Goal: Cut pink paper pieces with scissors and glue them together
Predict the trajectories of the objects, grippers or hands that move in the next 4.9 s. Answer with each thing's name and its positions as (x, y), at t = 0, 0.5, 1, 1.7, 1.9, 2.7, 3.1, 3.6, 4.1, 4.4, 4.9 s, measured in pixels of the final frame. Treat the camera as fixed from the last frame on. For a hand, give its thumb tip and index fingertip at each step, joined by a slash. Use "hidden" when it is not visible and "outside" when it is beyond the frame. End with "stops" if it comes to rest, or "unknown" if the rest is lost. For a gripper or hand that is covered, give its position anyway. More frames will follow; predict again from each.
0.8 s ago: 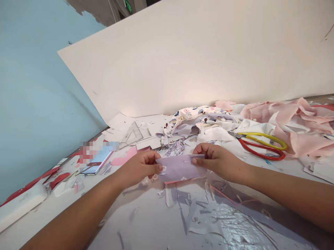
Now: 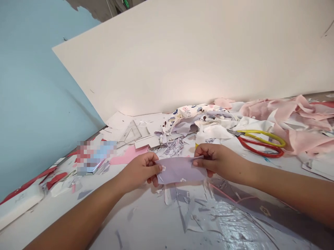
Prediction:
lilac floral fabric piece: (181, 170) (180, 168) (178, 169) (178, 170) (178, 170) (177, 169) (172, 172) (171, 170) hidden hidden hidden
pink paper rectangle: (179, 180) (179, 180) hidden hidden hidden hidden hidden hidden (184, 141) (175, 157) (173, 167)
left hand: (163, 167)/(158, 170) (164, 168)/(158, 171) (163, 169)/(157, 171) (161, 166)/(156, 172) (158, 163)/(155, 170) (167, 172)/(172, 166) (161, 161)/(164, 162) (160, 159)/(161, 162) unknown
right hand: (194, 162)/(199, 163) (190, 159)/(198, 158) (189, 161)/(197, 159) (192, 156)/(196, 157) (193, 156)/(195, 153) (188, 167)/(184, 163) (184, 180)/(180, 177) (184, 176)/(186, 178) (194, 135)/(197, 146) (184, 147)/(184, 157) (178, 160)/(185, 166)

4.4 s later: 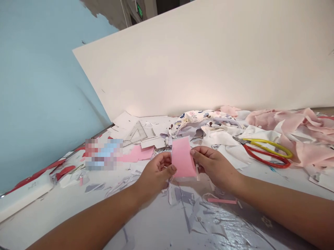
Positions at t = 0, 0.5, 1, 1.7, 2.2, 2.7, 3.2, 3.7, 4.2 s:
pink paper rectangle: (183, 158) (182, 167) (184, 166) (186, 160) (183, 158) (188, 156) (184, 157) (190, 153) (186, 169)
left hand: (177, 165)/(176, 159) (169, 161)/(167, 164) (164, 160)/(160, 158) (163, 158)/(164, 153) (182, 186)/(188, 189) (179, 181)/(175, 174) (183, 192)/(189, 196) (170, 172)/(171, 175) (168, 158)/(178, 166)
right hand: (192, 149)/(191, 159) (186, 162)/(192, 167) (190, 159)/(193, 165) (192, 156)/(196, 158) (189, 162)/(192, 163) (197, 152)/(196, 148) (193, 157)/(190, 154) (198, 150)/(195, 147) (194, 167)/(189, 159)

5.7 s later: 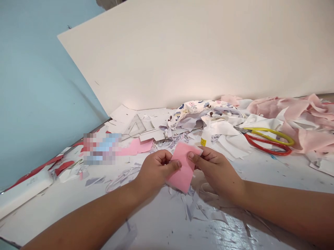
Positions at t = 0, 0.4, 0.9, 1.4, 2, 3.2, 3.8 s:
pink paper rectangle: (183, 167) (182, 172) (180, 175) (177, 173) (174, 159) (181, 151) (181, 150)
left hand: (181, 161)/(171, 167) (180, 158)/(174, 164) (177, 155)/(169, 162) (174, 151)/(171, 157) (169, 147)/(169, 149) (176, 159)/(174, 156) (177, 160)/(169, 160)
right hand: (190, 152)/(194, 163) (187, 155)/(192, 165) (183, 156)/(187, 165) (183, 160)/(182, 165) (180, 163)/(183, 168) (183, 161)/(188, 166) (183, 159)/(190, 166)

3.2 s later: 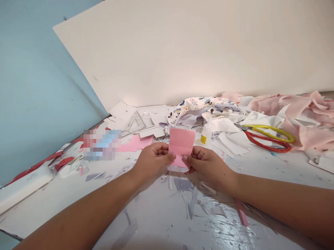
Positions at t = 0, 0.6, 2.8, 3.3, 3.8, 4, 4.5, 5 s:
pink paper rectangle: (181, 147) (181, 146) (179, 153) (184, 157) (182, 156) (176, 166) (181, 157) (185, 148)
white fabric rectangle: hidden hidden hidden (247, 177) (187, 174) (188, 174) (189, 173) (191, 170)
left hand: (176, 155)/(174, 152) (177, 156)/(169, 156) (175, 159)/(175, 149) (178, 161)/(181, 150) (183, 162)/(187, 154) (179, 156)/(185, 154) (185, 171)/(186, 162) (184, 169)/(188, 158)

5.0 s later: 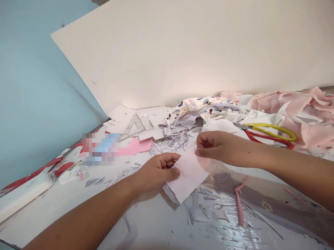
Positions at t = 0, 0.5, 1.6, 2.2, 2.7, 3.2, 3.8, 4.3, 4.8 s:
pink paper rectangle: (184, 150) (188, 142) (178, 147) (189, 143) (177, 130) (183, 131) (183, 132) (185, 134) (203, 159)
white fabric rectangle: (190, 174) (188, 161) (184, 160) (184, 158) (175, 143) (178, 146) (179, 147) (181, 149) (195, 170)
small glue bottle with yellow label: (206, 126) (206, 126) (206, 126) (206, 126) (206, 126) (206, 126) (206, 126) (206, 126) (214, 129)
crumpled white cloth: hidden hidden hidden hidden (240, 140) (241, 141) (245, 119) (260, 119) (260, 119)
left hand: (183, 172)/(187, 160) (177, 164)/(174, 157) (176, 166)/(170, 152) (171, 161)/(169, 158) (164, 150)/(162, 145) (165, 151)/(164, 146) (166, 152)/(165, 148) (168, 155)/(167, 150) (177, 161)/(175, 168)
right hand: (199, 151)/(204, 153) (197, 144)/(194, 140) (196, 144)/(201, 148) (197, 145)/(202, 149) (233, 130)/(252, 130) (240, 135)/(252, 134) (253, 110)/(261, 114) (221, 138)/(217, 133) (212, 132)/(218, 132)

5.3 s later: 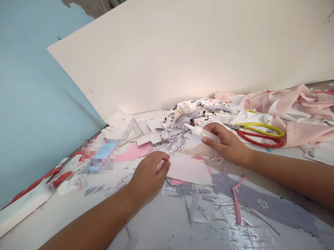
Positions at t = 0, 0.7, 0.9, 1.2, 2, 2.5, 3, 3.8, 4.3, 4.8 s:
white fabric rectangle: (189, 170) (182, 168) (163, 157) (155, 152) (149, 146) stops
small glue bottle with yellow label: (205, 135) (202, 140) (201, 139) (201, 143) (190, 162) (189, 164) (189, 166) (189, 170) stops
left hand: (168, 163)/(169, 164) (163, 155)/(164, 157) (149, 145)/(149, 148) (143, 143)/(141, 135) (165, 162)/(168, 166) stops
right hand: (204, 138)/(204, 133) (202, 142)/(200, 137) (203, 141)/(199, 136) (202, 146)/(197, 139) (194, 167)/(187, 159) (194, 169)/(187, 162) (197, 168)/(188, 164) (197, 170)/(191, 167) (192, 166)/(195, 166) (196, 175)/(202, 172)

